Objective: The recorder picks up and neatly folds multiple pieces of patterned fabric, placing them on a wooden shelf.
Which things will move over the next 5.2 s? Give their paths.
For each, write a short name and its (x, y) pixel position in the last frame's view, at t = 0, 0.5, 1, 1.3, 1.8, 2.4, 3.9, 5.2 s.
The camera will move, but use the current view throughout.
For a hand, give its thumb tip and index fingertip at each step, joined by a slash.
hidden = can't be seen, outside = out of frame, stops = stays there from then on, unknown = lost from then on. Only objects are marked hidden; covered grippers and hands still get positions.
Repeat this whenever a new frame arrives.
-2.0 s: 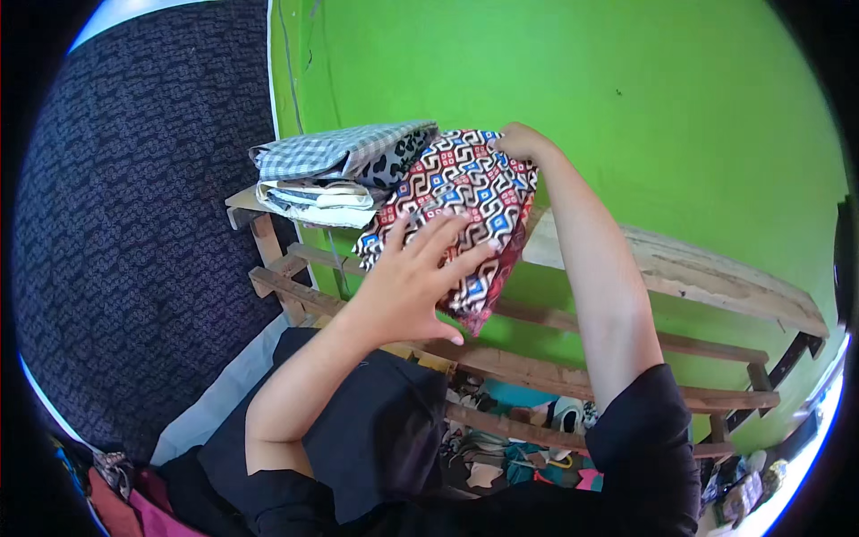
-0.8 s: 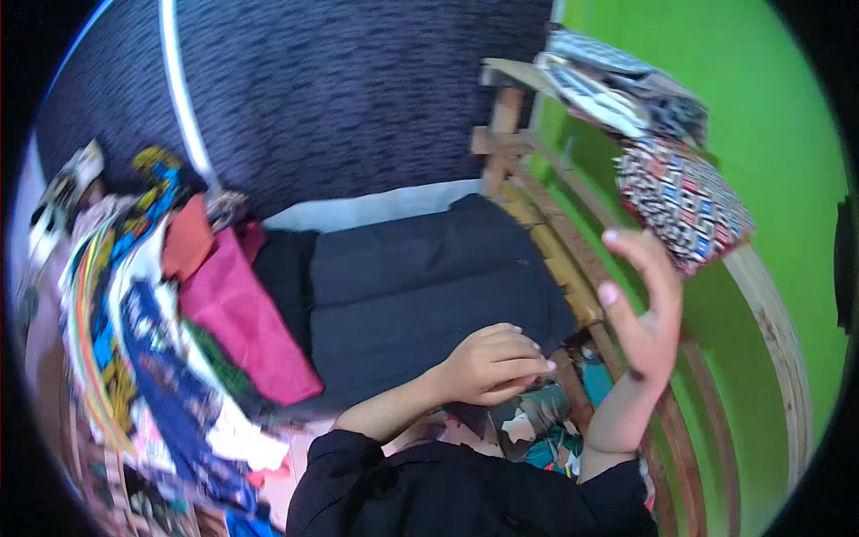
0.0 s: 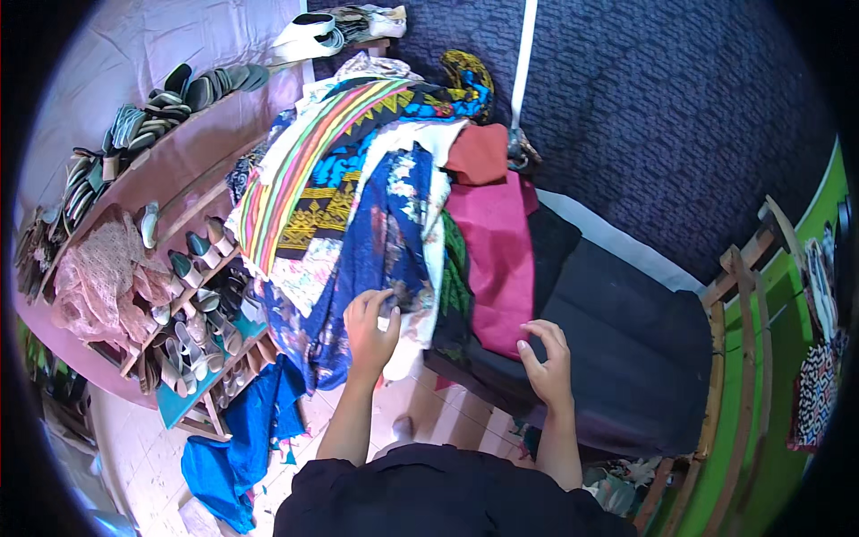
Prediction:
neon multicolor striped fabric: (295, 154) (295, 154) (295, 157) (277, 159) (330, 256) (362, 323) (338, 493) (374, 475)
left hand: (394, 313)/(388, 294) (298, 208)/(285, 193) (296, 188)/(295, 186) (283, 168)/(286, 166) (372, 302)/(371, 298) (394, 285)/(383, 257) (311, 461)/(320, 462) (319, 431)/(333, 424)
right hand: (522, 347)/(525, 330) (407, 299)/(412, 275) (372, 298)/(374, 275) (349, 295)/(349, 272) (391, 226)/(424, 210) (383, 347)/(382, 336) (372, 499)/(369, 490) (459, 460)/(450, 447)

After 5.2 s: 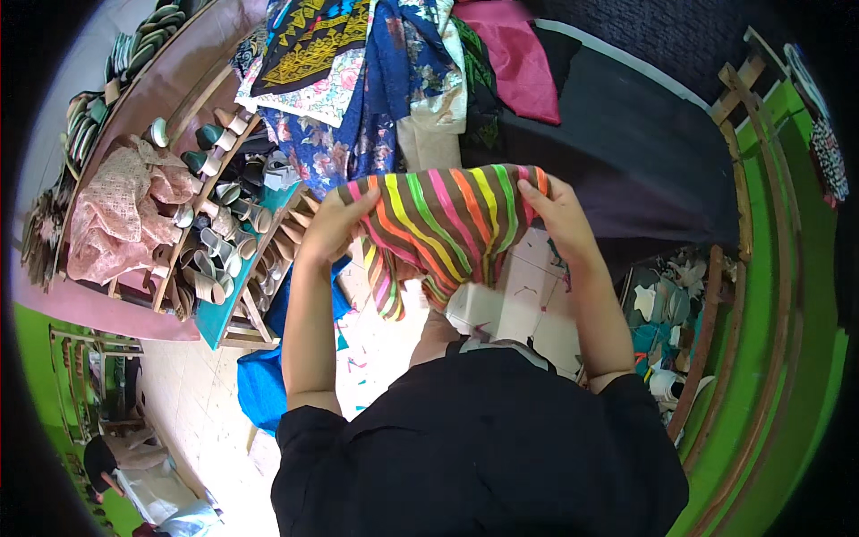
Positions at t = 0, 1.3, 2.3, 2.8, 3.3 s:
neon multicolor striped fabric: (443, 222) (661, 127) (626, 122) (618, 113) (609, 95)
left hand: (375, 187)/(388, 185) (639, 15)/outside (620, 34)/(619, 29) (568, 96)/(573, 88) (533, 23)/(521, 16)
right hand: (529, 176)/(515, 169) (779, 133)/(777, 123) (685, 88)/(699, 93) (606, 155)/(592, 125) (595, 126)/(590, 124)

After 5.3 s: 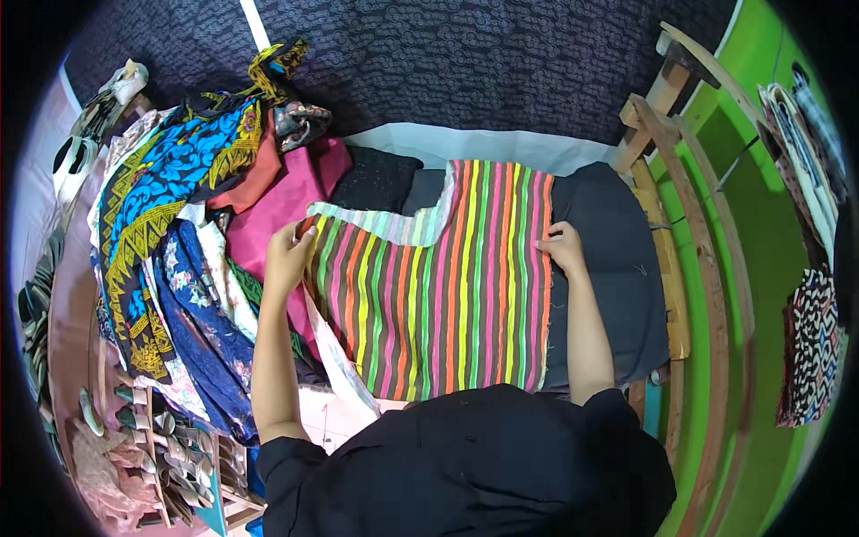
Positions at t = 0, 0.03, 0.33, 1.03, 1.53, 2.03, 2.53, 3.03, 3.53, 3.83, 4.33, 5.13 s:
neon multicolor striped fabric: (443, 295) (444, 296) (438, 294) (434, 280) (444, 285) (432, 285) (424, 353) (444, 475) (471, 463) (489, 316) (518, 141) (482, 291)
left hand: (311, 229)/(311, 231) (310, 227)/(311, 228) (307, 212)/(312, 210) (316, 218)/(308, 214) (344, 228)/(323, 224) (322, 209)/(327, 210) (220, 268)/(226, 239) (236, 406)/(240, 381) (230, 334)/(238, 320) (266, 152)/(275, 139) (221, 135)/(233, 95) (339, 369)/(334, 363)
right hand: (536, 241)/(547, 235) (536, 245)/(547, 235) (550, 241)/(555, 247) (549, 197)/(552, 202) (528, 245)/(548, 241) (546, 253)/(533, 251) (620, 320)/(610, 306) (643, 439)/(637, 428) (703, 398)/(703, 383) (710, 208)/(702, 197) (717, 210)/(712, 185) (585, 330)/(581, 321)

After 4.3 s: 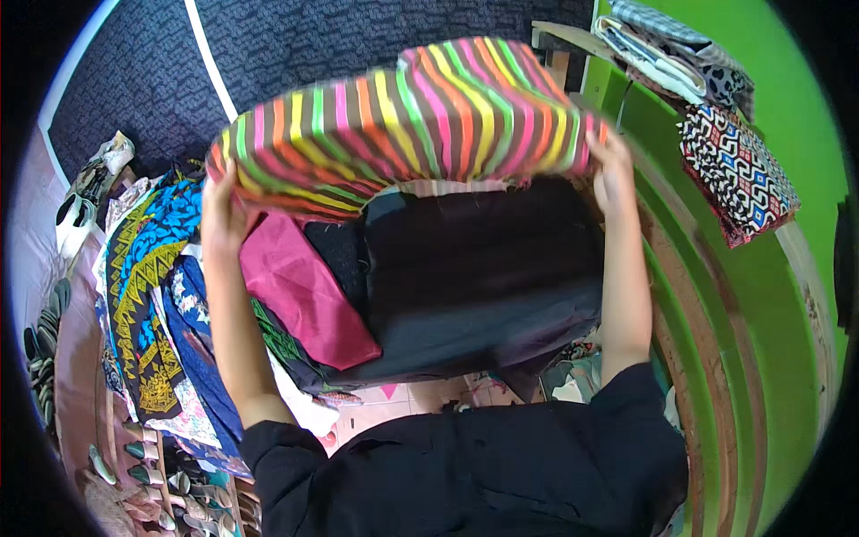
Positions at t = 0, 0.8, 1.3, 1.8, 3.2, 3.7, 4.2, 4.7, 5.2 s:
neon multicolor striped fabric: (413, 128) (439, 270) (443, 283) (444, 303) (443, 280) (445, 278) (443, 281) (449, 284) (449, 223)
left hand: (232, 160)/(235, 137) (335, 369)/(329, 364) (349, 384)/(345, 374) (348, 407)/(349, 395) (376, 244)/(368, 237) (346, 291)/(319, 278) (391, 296)/(347, 274) (382, 295)/(372, 300) (325, 151)/(327, 151)
right hand: (589, 130)/(582, 117) (540, 283)/(535, 278) (538, 290)/(532, 280) (562, 396)/(558, 382) (495, 290)/(496, 266) (519, 272)/(540, 252) (519, 264)/(538, 256) (520, 269)/(527, 250) (534, 114)/(550, 90)

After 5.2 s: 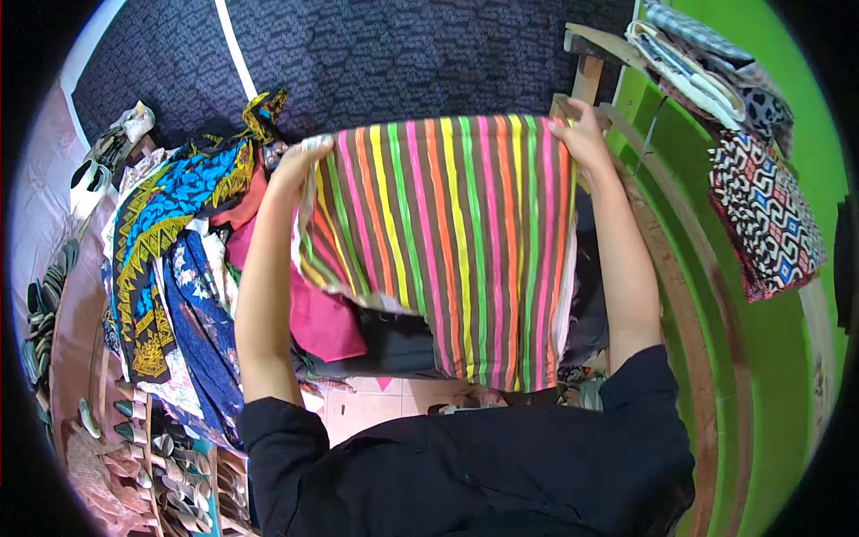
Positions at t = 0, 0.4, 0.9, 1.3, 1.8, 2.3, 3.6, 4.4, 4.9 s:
neon multicolor striped fabric: (450, 228) (446, 80) (462, 301) (464, 299) (459, 302) (458, 298) (457, 279) (465, 264) (444, 107)
left hand: (329, 143)/(333, 143) (299, 92)/(315, 82) (378, 365)/(375, 365) (403, 339)/(376, 344) (418, 321)/(384, 289) (408, 311)/(403, 291) (421, 257)/(382, 261) (460, 186)/(469, 180) (344, 53)/(351, 33)
right hand: (552, 122)/(572, 97) (595, 75)/(613, 56) (552, 357)/(566, 335) (540, 299)/(569, 274) (521, 282)/(542, 250) (516, 287)/(535, 254) (511, 236)/(509, 234) (510, 222)/(503, 182) (553, 83)/(554, 80)

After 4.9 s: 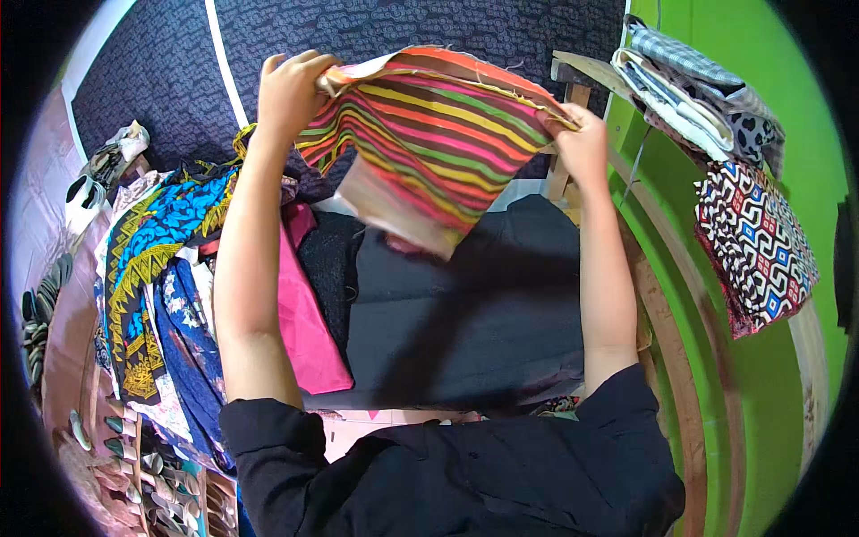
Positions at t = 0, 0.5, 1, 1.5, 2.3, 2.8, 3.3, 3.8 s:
neon multicolor striped fabric: (429, 141) (433, 333) (431, 350) (422, 306) (419, 310) (419, 308) (418, 329) (424, 440)
left hand: (329, 83)/(336, 62) (351, 395)/(357, 377) (340, 360)/(333, 346) (360, 283)/(343, 268) (351, 326)/(343, 303) (400, 356)/(410, 337) (347, 370)/(352, 362) (292, 403)/(301, 391)
right hand: (542, 114)/(544, 111) (539, 370)/(537, 366) (563, 339)/(562, 328) (500, 241)/(503, 239) (485, 306)/(492, 285) (514, 333)/(510, 318) (529, 363)/(525, 351) (575, 412)/(580, 404)

